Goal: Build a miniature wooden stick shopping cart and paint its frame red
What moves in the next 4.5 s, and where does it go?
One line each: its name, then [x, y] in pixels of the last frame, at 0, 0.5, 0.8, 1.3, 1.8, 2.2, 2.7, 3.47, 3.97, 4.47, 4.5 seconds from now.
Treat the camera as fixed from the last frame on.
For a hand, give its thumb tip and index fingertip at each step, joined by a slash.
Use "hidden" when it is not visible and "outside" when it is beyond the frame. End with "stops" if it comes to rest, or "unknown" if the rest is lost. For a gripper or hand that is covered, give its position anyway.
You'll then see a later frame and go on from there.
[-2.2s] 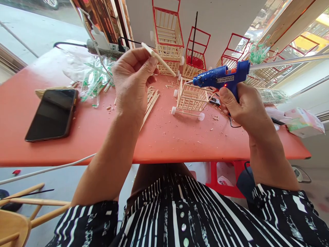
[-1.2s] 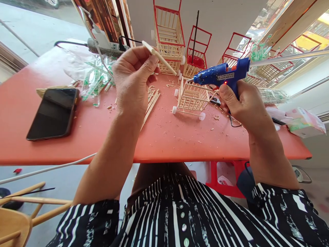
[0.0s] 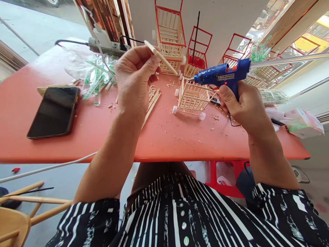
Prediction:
right hand: [215, 83]/[223, 100] [217, 83]/[223, 99] [216, 83]/[225, 101] [215, 84]/[224, 101] [219, 82]/[222, 99] [219, 84]/[222, 101] [214, 84]/[223, 101] [223, 82]/[223, 101] [218, 83]/[221, 101] unknown

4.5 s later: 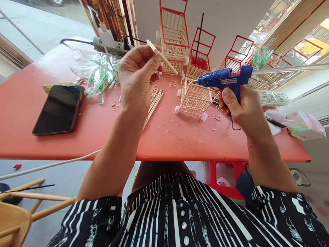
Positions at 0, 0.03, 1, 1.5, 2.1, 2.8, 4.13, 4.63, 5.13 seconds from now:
blue hot glue gun: [228, 79] [228, 79] [238, 75] [228, 84] [228, 82] [230, 78] hidden [303, 56] [234, 103]
wooden stick cart handle piece: [162, 57] [163, 57] [160, 55] [162, 58] [160, 57] [157, 55] [156, 61] [153, 61] [154, 66]

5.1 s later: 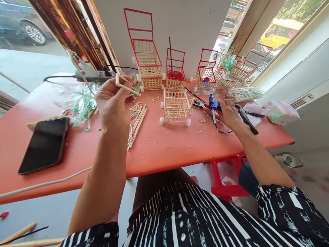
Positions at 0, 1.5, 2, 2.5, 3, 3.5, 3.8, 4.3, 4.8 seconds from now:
wooden stick cart handle piece: [127, 89] [176, 94] [181, 92] stops
left hand: [134, 81]/[128, 80] [158, 95]/[161, 93] [163, 95]/[165, 95] [166, 91]/[166, 90] [163, 94]/[163, 94] [162, 95]/[163, 95] [162, 95]/[164, 95] stops
right hand: [218, 110]/[216, 102] [188, 113]/[191, 107] [193, 97]/[192, 98] [195, 93]/[195, 95] [194, 95]/[193, 95] [194, 96]/[191, 96] [194, 95]/[191, 96] stops

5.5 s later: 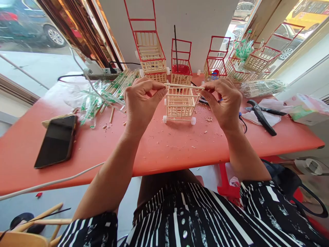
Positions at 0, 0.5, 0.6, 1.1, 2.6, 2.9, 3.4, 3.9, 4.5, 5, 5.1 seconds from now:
left hand: [166, 90]/[166, 90] [167, 90]/[166, 91] [168, 90]/[166, 91] [166, 90]/[166, 91] [170, 88]/[162, 87] [168, 90]/[166, 91] [170, 90]/[166, 90] [170, 91]/[164, 95] [173, 90]/[167, 99] [166, 87]/[164, 98] [160, 85]/[156, 98]

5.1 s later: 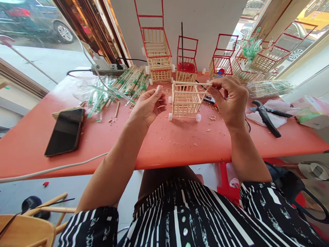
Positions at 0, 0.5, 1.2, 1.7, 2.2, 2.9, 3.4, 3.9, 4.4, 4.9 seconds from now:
wooden stick cart handle piece: [192, 84] [192, 84] [191, 84] [191, 84] [192, 83] [192, 83] [192, 83] [208, 85] [219, 87] [222, 86]
unpainted miniature wooden shopping cart: [187, 102] [186, 101] [186, 102] [187, 102] [186, 101] [186, 101] [186, 100] [189, 101] [191, 101] [194, 100]
left hand: [166, 82]/[162, 95] [177, 91]/[170, 89] [174, 89]/[173, 91] [173, 88]/[174, 91] [150, 71]/[154, 74] [147, 76]/[147, 85] [156, 84]/[152, 89] [154, 80]/[151, 92] [164, 88]/[165, 90] [179, 74]/[178, 82]
right hand: [208, 86]/[206, 90] [208, 85]/[206, 89] [207, 86]/[205, 89] [207, 87]/[205, 89] [217, 84]/[217, 79] [182, 115]/[181, 101] [178, 110]/[176, 101] [184, 109]/[185, 105] [197, 111]/[198, 107] [202, 111]/[201, 105]

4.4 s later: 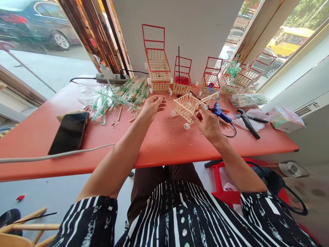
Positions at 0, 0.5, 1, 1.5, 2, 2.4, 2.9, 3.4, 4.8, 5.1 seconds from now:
wooden stick cart handle piece: [209, 97] [211, 96] [208, 96] [210, 92] [195, 80] [186, 81] [185, 82] stops
unpainted miniature wooden shopping cart: [187, 108] [189, 107] [189, 106] [189, 105] [182, 107] [184, 112] [185, 115] [184, 116] stops
left hand: [164, 96]/[164, 98] [176, 85]/[175, 92] [176, 85]/[179, 96] [175, 88]/[177, 96] [175, 117]/[180, 115] [194, 145]/[196, 124] [181, 129]/[185, 122] [172, 82]/[169, 84] [174, 88]/[174, 90] [175, 89]/[173, 90]
right hand: [192, 116]/[193, 113] [195, 116]/[195, 112] [196, 115]/[196, 110] [200, 108]/[199, 105] [192, 105]/[191, 101] [189, 104]/[188, 104] [188, 104]/[188, 104] [194, 101]/[190, 102] [194, 95]/[189, 102] [194, 96]/[189, 101]

